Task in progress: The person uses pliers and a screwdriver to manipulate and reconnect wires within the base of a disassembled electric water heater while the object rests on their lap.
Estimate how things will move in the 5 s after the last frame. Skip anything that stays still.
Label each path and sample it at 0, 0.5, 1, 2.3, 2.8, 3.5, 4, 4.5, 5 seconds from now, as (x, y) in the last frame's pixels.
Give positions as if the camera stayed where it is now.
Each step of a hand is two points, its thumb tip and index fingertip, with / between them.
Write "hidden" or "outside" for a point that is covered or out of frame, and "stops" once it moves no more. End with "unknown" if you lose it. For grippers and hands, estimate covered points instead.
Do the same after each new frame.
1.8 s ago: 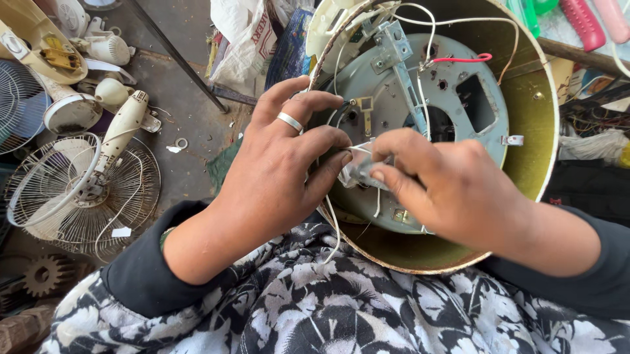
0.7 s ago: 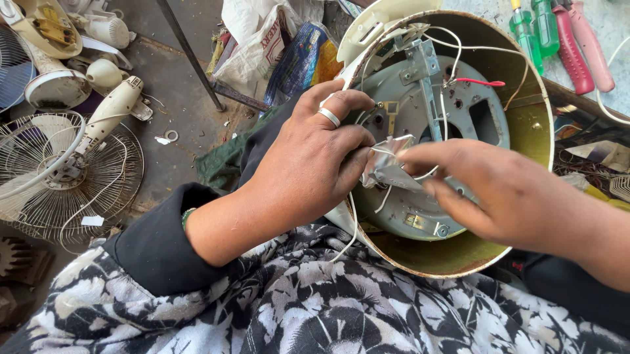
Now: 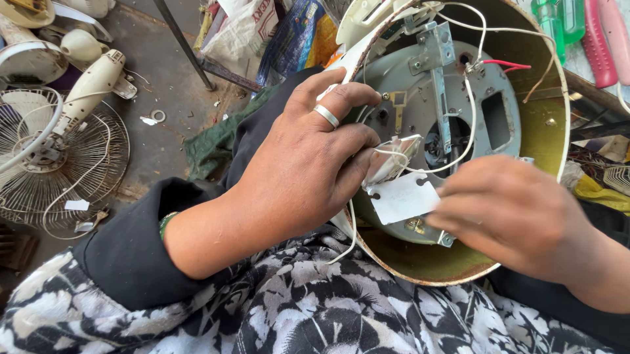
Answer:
round electric heater body with grey base plate: (455, 133) (450, 137) (456, 143) (465, 148) (474, 150) stops
white folded insulating sheet with metal plate: (399, 181) (400, 180) (400, 171) (400, 154) (401, 157) (405, 169) (408, 180) (402, 183) (411, 177)
long white wire: (352, 216) (352, 220) (355, 207) (364, 208) (364, 215) (357, 215) (365, 213) (331, 91) (276, 124)
left hand: (373, 163)/(368, 148) (374, 161)/(367, 145) (405, 219)/(403, 170) (380, 147)/(386, 121) (376, 144)/(383, 126) (389, 149)/(403, 134) (393, 145)/(401, 132) (359, 10)/outside (310, 105)/(322, 82)
right hand: (444, 228)/(445, 201) (435, 250)/(449, 227) (432, 206)/(436, 176) (488, 134)/(498, 114) (437, 184)/(441, 123) (432, 202)/(427, 183) (436, 222)/(429, 209) (437, 223)/(433, 213) (435, 221)/(435, 201)

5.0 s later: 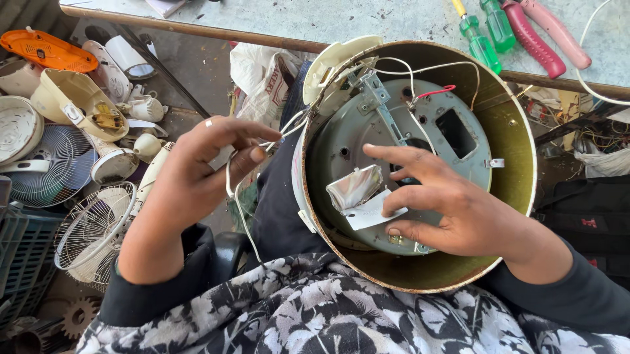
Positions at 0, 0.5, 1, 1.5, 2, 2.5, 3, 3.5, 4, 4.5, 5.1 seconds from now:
round electric heater body with grey base plate: (417, 165) (417, 165) (417, 165) (417, 165) (417, 165) (417, 165) (417, 165) (417, 165) (417, 165) (417, 165) (405, 155)
white folded insulating sheet with metal plate: (363, 198) (370, 200) (374, 208) (375, 202) (377, 204) (381, 201) (367, 193) (366, 197) (361, 188) (353, 180) (354, 183)
long white wire: (231, 177) (255, 161) (267, 182) (249, 150) stops
left hand: (260, 157)/(267, 137) (267, 146)/(286, 133) (295, 174)/(309, 153) (364, 220)/(357, 199) (363, 224)/(348, 215) (363, 221)/(351, 215) (334, 207)/(343, 192) (338, 211)/(347, 195) (344, 202)/(342, 188) (327, 189)/(345, 161) (340, 192)/(325, 192)
right hand: (394, 234)/(386, 216) (395, 226)/(392, 193) (397, 221)/(375, 188) (390, 212)/(382, 192) (391, 215)/(392, 196) (388, 213)/(389, 194) (386, 202)/(377, 176) (383, 204)/(379, 185) (389, 199)/(376, 185) (386, 191)/(377, 172) (377, 181)/(368, 165)

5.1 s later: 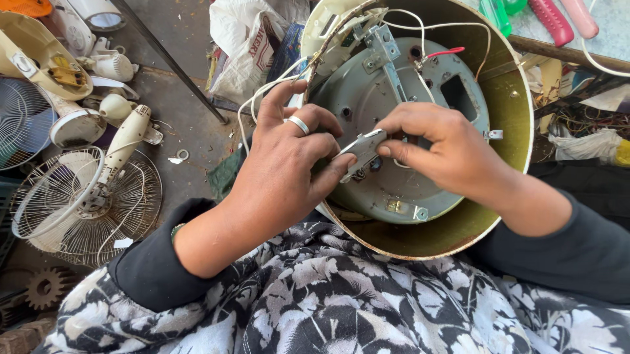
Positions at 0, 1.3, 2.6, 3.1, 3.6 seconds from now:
round electric heater body with grey base plate: (419, 123) (421, 126) (410, 130) (423, 134) (432, 127)
white folded insulating sheet with metal plate: (361, 152) (377, 163) (390, 187) (396, 168) (386, 178)
left hand: (349, 160)/(331, 161) (352, 176)/(335, 172) (318, 181)/(333, 164) (353, 161)/(376, 136) (393, 161)/(400, 158)
right hand: (386, 150)/(377, 133) (375, 180)/(380, 153) (409, 223)/(397, 217) (440, 186)/(429, 151) (451, 182)/(446, 164)

